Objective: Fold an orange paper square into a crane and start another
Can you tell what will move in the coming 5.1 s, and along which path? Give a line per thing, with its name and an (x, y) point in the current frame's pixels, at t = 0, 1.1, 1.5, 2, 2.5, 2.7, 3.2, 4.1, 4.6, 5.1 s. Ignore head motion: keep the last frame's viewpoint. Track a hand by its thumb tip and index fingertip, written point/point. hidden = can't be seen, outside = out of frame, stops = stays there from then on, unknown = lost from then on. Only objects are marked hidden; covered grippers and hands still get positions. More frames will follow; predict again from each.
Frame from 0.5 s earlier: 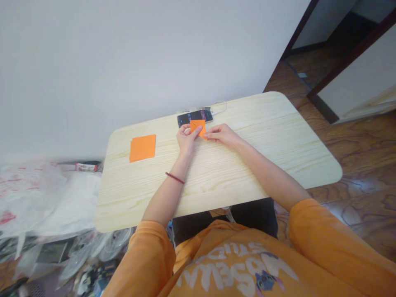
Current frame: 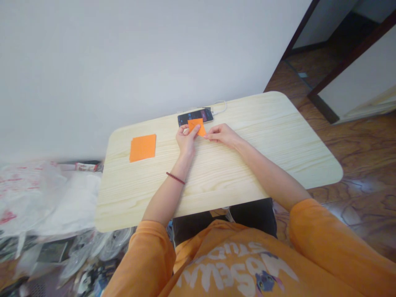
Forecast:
left hand: (200, 124)/(189, 128) (196, 125)/(184, 129) (193, 125)/(182, 130) (208, 130)/(197, 128) (207, 131)/(196, 130) (204, 129)/(193, 129) (196, 126)/(186, 129) (202, 125)/(200, 128) (205, 128)/(201, 127) (207, 130)/(198, 126)
right hand: (202, 138)/(207, 139) (203, 135)/(205, 137) (204, 133)/(206, 134) (207, 128)/(210, 130) (208, 129)/(209, 131) (208, 130)/(210, 132) (211, 129)/(213, 131) (207, 126)/(210, 127) stops

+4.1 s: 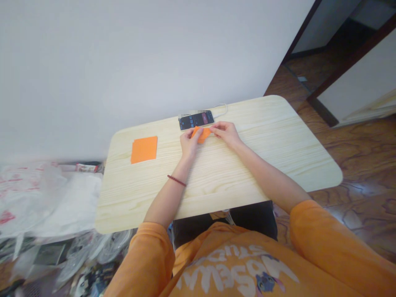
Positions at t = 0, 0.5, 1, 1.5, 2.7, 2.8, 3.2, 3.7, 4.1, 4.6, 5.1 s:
folded orange origami paper: (202, 134) (203, 134) (202, 132) (201, 129) (205, 130) (206, 131) (206, 127) (209, 128) (208, 131) (209, 128) (209, 132)
left hand: (203, 128)/(201, 130) (206, 130)/(202, 129) (208, 132)/(199, 129) (208, 134)/(195, 128) (208, 132)/(201, 126) (209, 132)/(202, 125) (201, 125)/(202, 125) (207, 129)/(206, 126) (211, 135)/(207, 126) (207, 131)/(206, 124) (211, 135)/(206, 127)

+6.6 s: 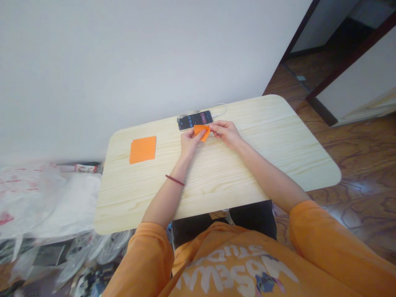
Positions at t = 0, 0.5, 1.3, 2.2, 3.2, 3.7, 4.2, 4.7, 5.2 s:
left hand: (206, 130)/(204, 128) (208, 131)/(206, 129) (206, 129)/(205, 126) (206, 130)/(201, 123) (211, 136)/(205, 127) (213, 135)/(206, 128) (213, 136)/(205, 128) stops

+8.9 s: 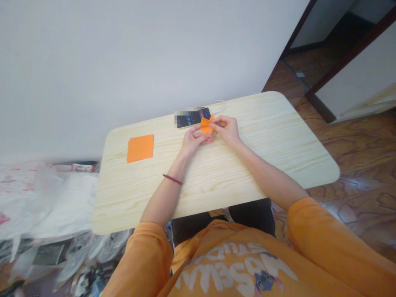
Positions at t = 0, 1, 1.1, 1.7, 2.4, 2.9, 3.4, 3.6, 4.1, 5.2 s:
left hand: (213, 134)/(207, 128) (213, 136)/(204, 125) (213, 136)/(204, 125) (212, 137)/(205, 125) (213, 134)/(204, 125) (213, 134)/(207, 127) (211, 132)/(203, 126) (211, 132)/(204, 126) (210, 134)/(201, 122) (208, 135)/(208, 132)

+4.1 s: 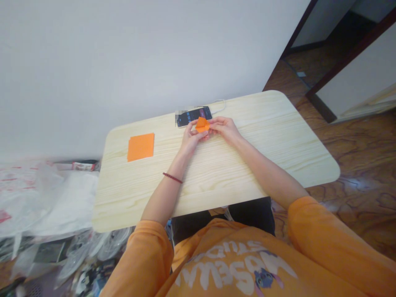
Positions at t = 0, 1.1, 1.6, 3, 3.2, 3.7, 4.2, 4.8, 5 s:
folded orange origami paper: (202, 125) (207, 132) (207, 133) (207, 131) (207, 132) (207, 132) (207, 133) (208, 137) (208, 137)
left hand: (210, 132)/(201, 121) (208, 134)/(209, 131) (208, 133)/(209, 132) (209, 130)/(206, 125) (210, 130)/(203, 128) (211, 131)/(199, 130) (213, 133)/(200, 132) stops

